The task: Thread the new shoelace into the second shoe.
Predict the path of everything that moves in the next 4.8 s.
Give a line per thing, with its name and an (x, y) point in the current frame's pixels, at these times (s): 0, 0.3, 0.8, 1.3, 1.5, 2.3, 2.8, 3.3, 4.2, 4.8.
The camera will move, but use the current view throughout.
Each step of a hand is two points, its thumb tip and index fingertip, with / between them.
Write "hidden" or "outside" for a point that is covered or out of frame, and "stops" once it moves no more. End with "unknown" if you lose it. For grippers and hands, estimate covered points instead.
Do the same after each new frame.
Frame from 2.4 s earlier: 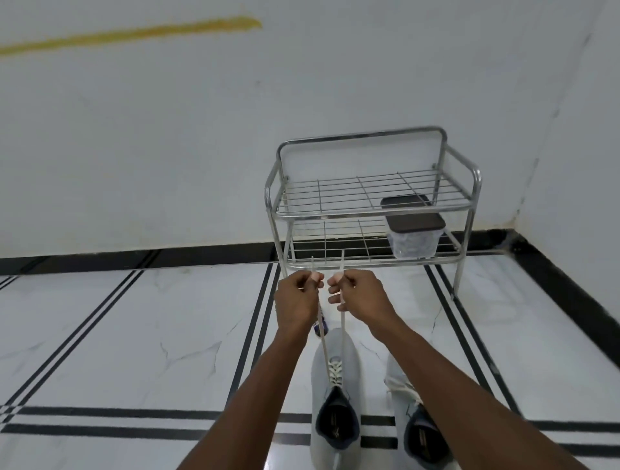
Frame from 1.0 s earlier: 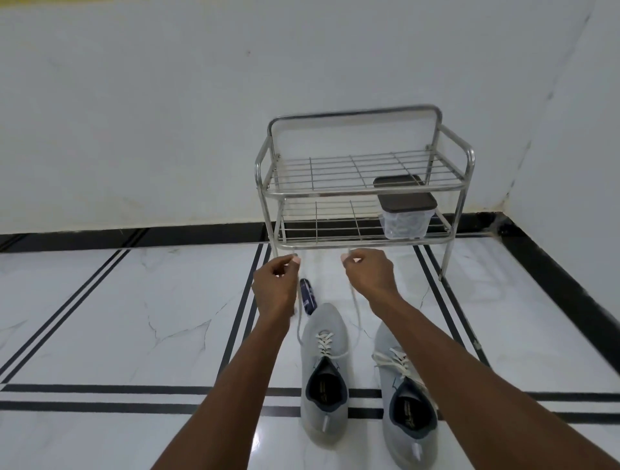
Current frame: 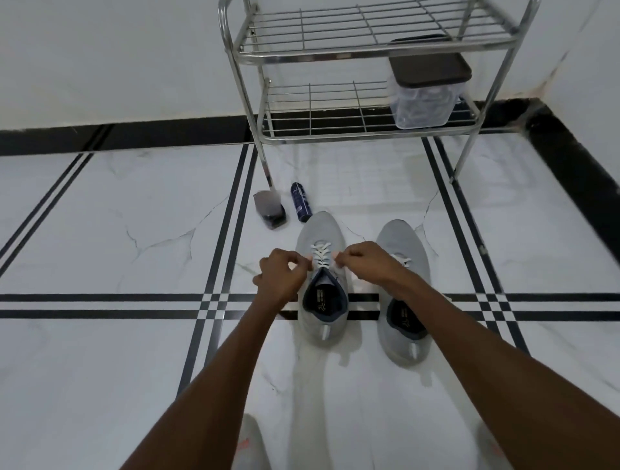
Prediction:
white shoelace: (323, 256) (323, 255) (321, 246) (319, 244) (322, 247) (318, 257) (318, 264) stops
left hand: (309, 255)/(311, 270) (299, 232)/(307, 246) (308, 246)/(319, 235) (316, 247)/(305, 238) (313, 250)/(301, 241) (317, 253)/(321, 247) (291, 268)/(289, 268) (287, 271)/(287, 273) (307, 265)/(307, 267) (332, 305)/(300, 282)
right hand: (335, 256)/(338, 269) (339, 220)/(331, 232) (329, 247)/(332, 236) (315, 244)/(319, 249) (324, 241)/(324, 240) (320, 254)/(327, 249) (352, 263)/(361, 262) (360, 267)/(369, 264) (338, 270)/(336, 272) (414, 329)/(424, 306)

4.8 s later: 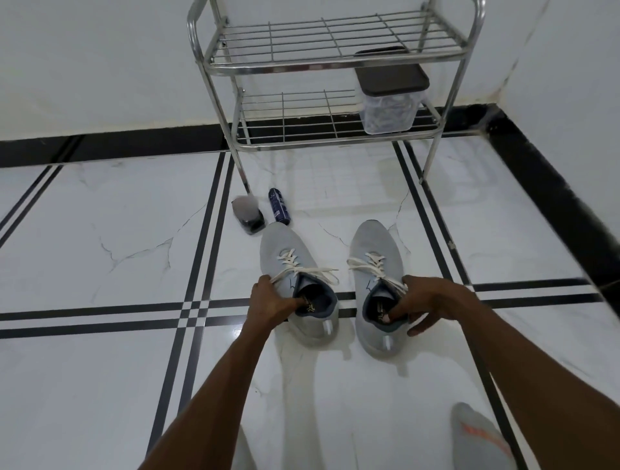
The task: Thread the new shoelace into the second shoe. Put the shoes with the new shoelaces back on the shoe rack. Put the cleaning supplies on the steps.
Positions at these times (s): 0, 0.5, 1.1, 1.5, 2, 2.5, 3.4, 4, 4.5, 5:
gray sneaker: (299, 283) (303, 266) (300, 221) (271, 95) outside (244, 15) (258, 35) stops
gray sneaker: (378, 288) (351, 264) (357, 220) (368, 98) outside outside outside stops
white shoelace: (295, 267) (301, 251) (297, 202) (266, 48) outside outside outside stops
gray shoe polish sponge case: (248, 213) (248, 213) (248, 213) (248, 213) (248, 213) (248, 213) (248, 213) (235, 202) outside outside
dark blue spray bottle: (279, 205) (279, 205) (279, 205) (279, 205) (279, 205) (279, 205) (279, 205) (267, 196) outside outside
left hand: (310, 304)/(280, 284) (292, 276)/(293, 269) (285, 229)/(284, 209) (234, 69)/(233, 44) outside outside (226, 154)/(223, 161) (248, 187)/(230, 200) outside outside
right hand: (388, 322)/(398, 300) (365, 280)/(367, 274) (378, 238)/(374, 224) (405, 106)/(408, 85) outside outside (276, 140)/(275, 138) (261, 202)/(272, 202) outside outside

